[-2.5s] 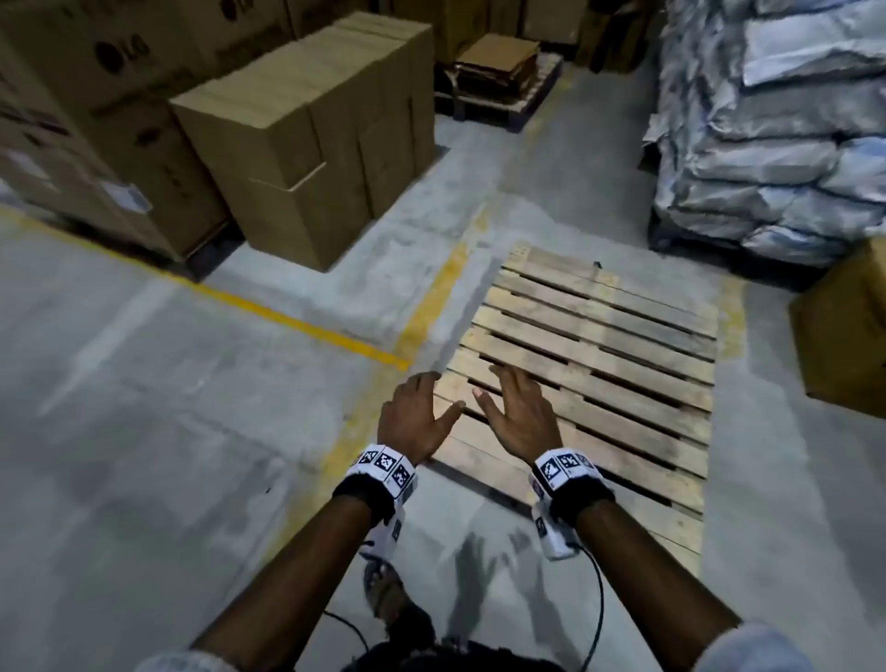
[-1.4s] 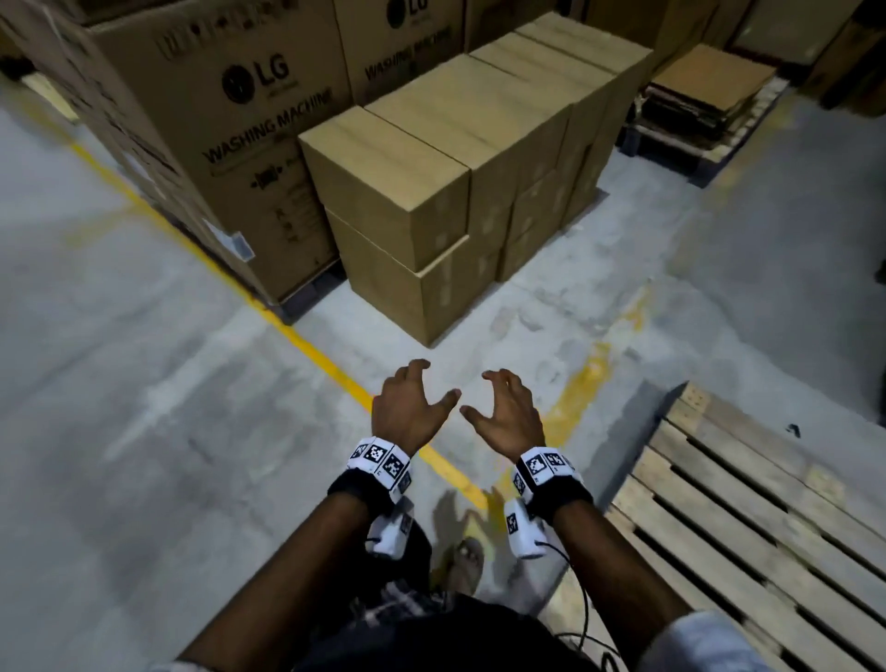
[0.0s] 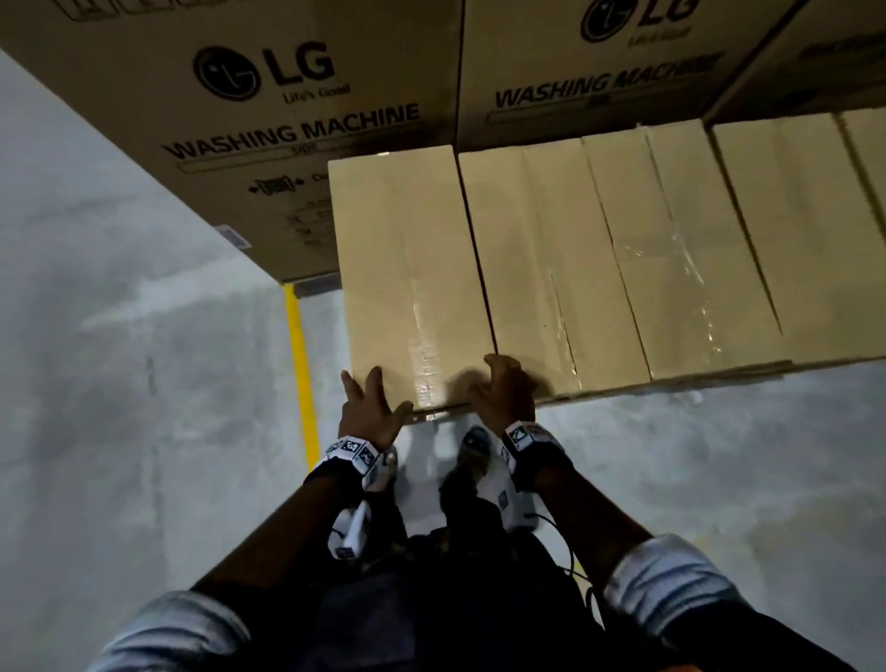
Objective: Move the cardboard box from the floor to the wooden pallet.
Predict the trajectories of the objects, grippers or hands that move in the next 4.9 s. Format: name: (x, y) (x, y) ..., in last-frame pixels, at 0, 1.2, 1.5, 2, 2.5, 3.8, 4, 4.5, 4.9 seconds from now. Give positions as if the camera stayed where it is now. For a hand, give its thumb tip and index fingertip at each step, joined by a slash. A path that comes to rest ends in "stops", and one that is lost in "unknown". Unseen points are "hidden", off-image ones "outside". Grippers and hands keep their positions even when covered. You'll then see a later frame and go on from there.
taped brown cardboard box: (411, 277) (396, 303) (396, 306) (395, 301) (342, 277) outside outside outside outside
left hand: (410, 406)/(377, 371) (398, 421)/(355, 399) (389, 415)/(347, 384) (400, 391)/(350, 344) (368, 393)/(292, 343) outside outside outside outside
right hand: (468, 388)/(486, 367) (438, 411)/(478, 382) (433, 410)/(454, 351) (418, 387)/(447, 321) (381, 375)/(415, 287) outside outside outside outside

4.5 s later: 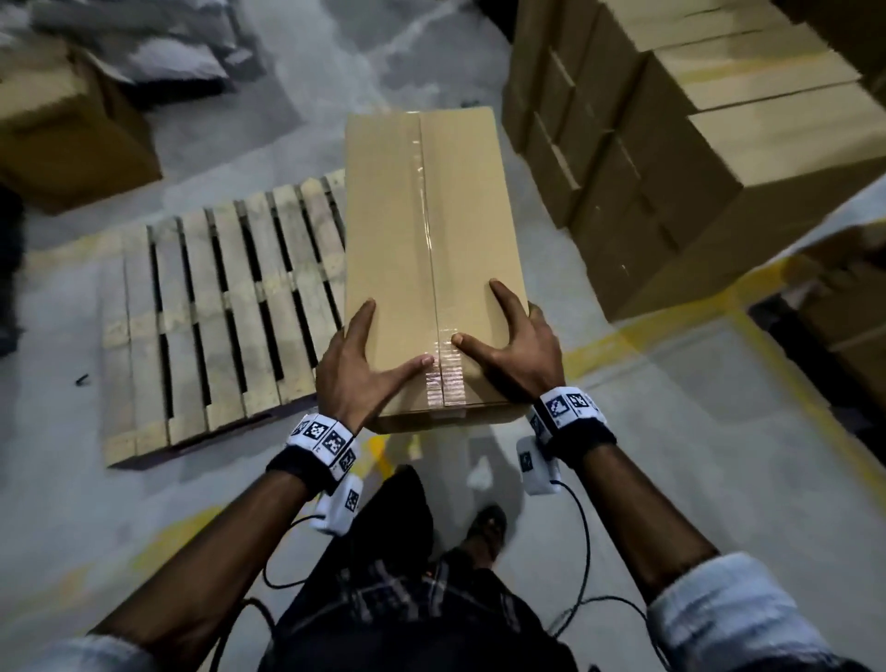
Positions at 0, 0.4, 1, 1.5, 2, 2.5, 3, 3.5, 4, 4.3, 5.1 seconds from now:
taped brown cardboard box: (431, 266) (399, 241) (385, 249) (396, 280) (394, 292) (396, 299) stops
left hand: (427, 353)/(366, 299) (398, 296)/(348, 274) (395, 289)/(352, 279) (407, 311)/(370, 298) (395, 306)/(364, 291) (385, 325)/(381, 329) (384, 332)/(371, 334) stops
right hand: (458, 333)/(498, 279) (426, 280)/(453, 238) (414, 274)/(426, 243) (421, 295)/(428, 276) (416, 294)/(415, 278) (432, 310)/(431, 294) (433, 318)/(433, 302) stops

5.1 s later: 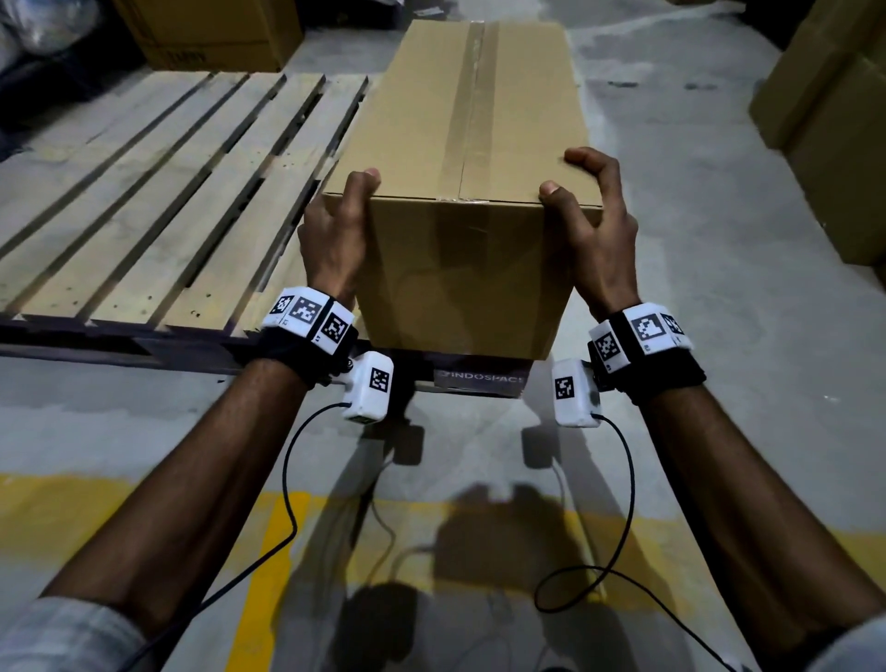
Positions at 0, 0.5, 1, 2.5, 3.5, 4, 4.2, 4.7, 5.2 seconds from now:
taped brown cardboard box: (471, 180) (467, 178) (484, 105) stops
left hand: (370, 157)/(359, 196) (368, 161)/(359, 197) (287, 13)/(283, 64) unknown
right hand: (554, 185)/(570, 156) (554, 183)/(568, 155) outside unknown

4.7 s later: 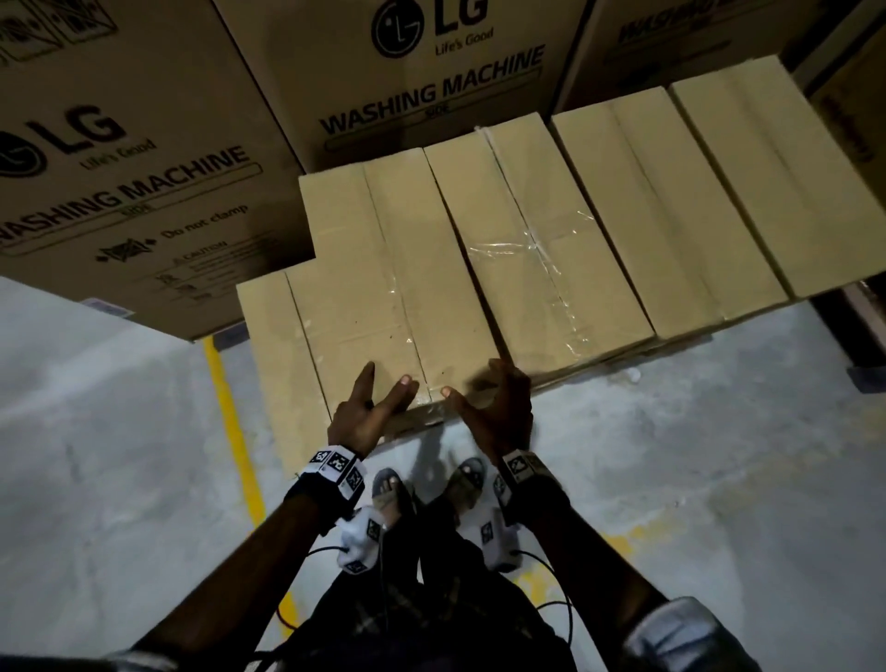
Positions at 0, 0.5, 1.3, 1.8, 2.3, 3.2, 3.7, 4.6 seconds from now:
taped brown cardboard box: (399, 284) (387, 304) (355, 315) (329, 278) (445, 493) hidden outside outside
left hand: (407, 379)/(371, 360) (381, 421)/(349, 382) (325, 402)/(284, 363) (204, 442)/(171, 353) outside/(218, 555) outside outside outside
right hand: (446, 393)/(484, 368) (418, 409)/(450, 356) (372, 386)/(419, 329) (285, 439)/(389, 359) outside unknown

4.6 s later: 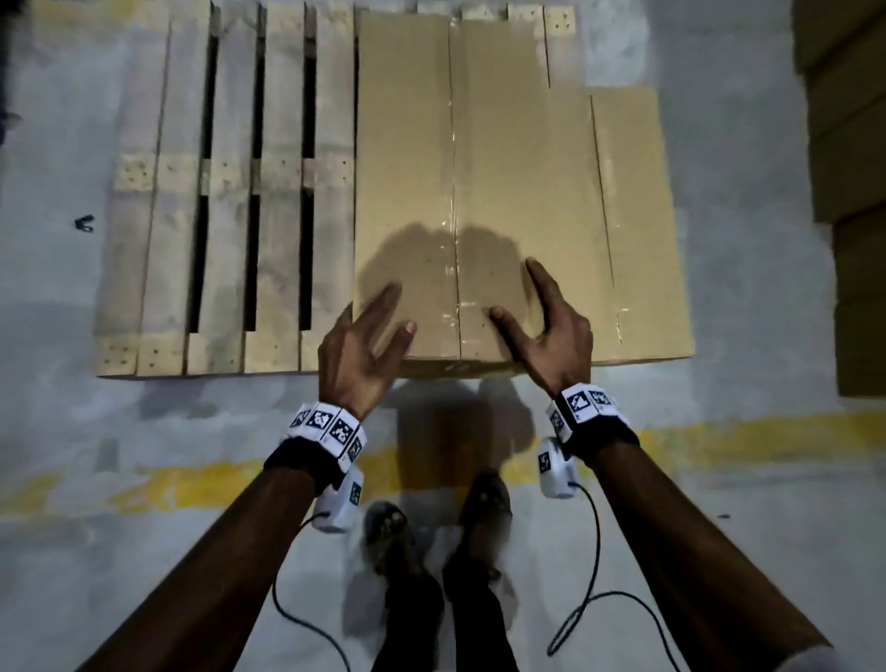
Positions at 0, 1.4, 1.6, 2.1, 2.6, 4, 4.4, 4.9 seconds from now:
taped brown cardboard box: (454, 194) (465, 249) (464, 247) (464, 236) (464, 229) (467, 229) (461, 232) (466, 236)
left hand: (408, 322)/(393, 284) (437, 401)/(418, 325) (433, 402)/(417, 319) (429, 389)/(419, 305) (418, 377)/(420, 296) (426, 368)/(410, 301) (420, 368)/(400, 303) (428, 369)/(406, 305)
right hand: (500, 305)/(535, 260) (527, 400)/(554, 323) (530, 391)/(555, 326) (532, 375)/(553, 327) (536, 370)/(551, 326) (526, 365)/(543, 329) (515, 371)/(530, 335) (534, 377)/(540, 333)

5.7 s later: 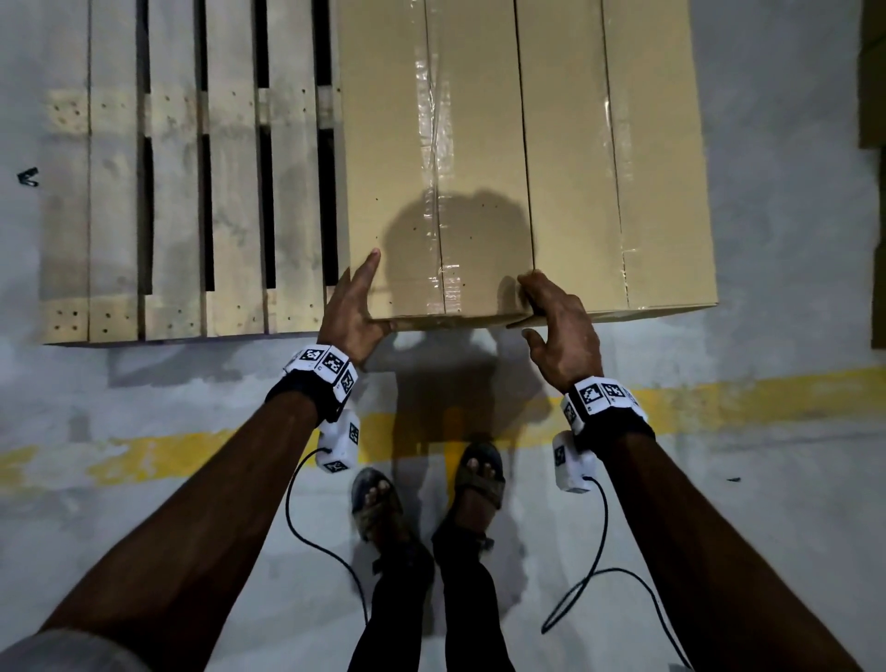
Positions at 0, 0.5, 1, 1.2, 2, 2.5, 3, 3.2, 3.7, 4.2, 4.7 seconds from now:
left hand: (400, 325)/(373, 252) (347, 443)/(322, 358) outside outside unknown
right hand: (532, 333)/(527, 278) (588, 351)/(583, 293) outside outside unknown

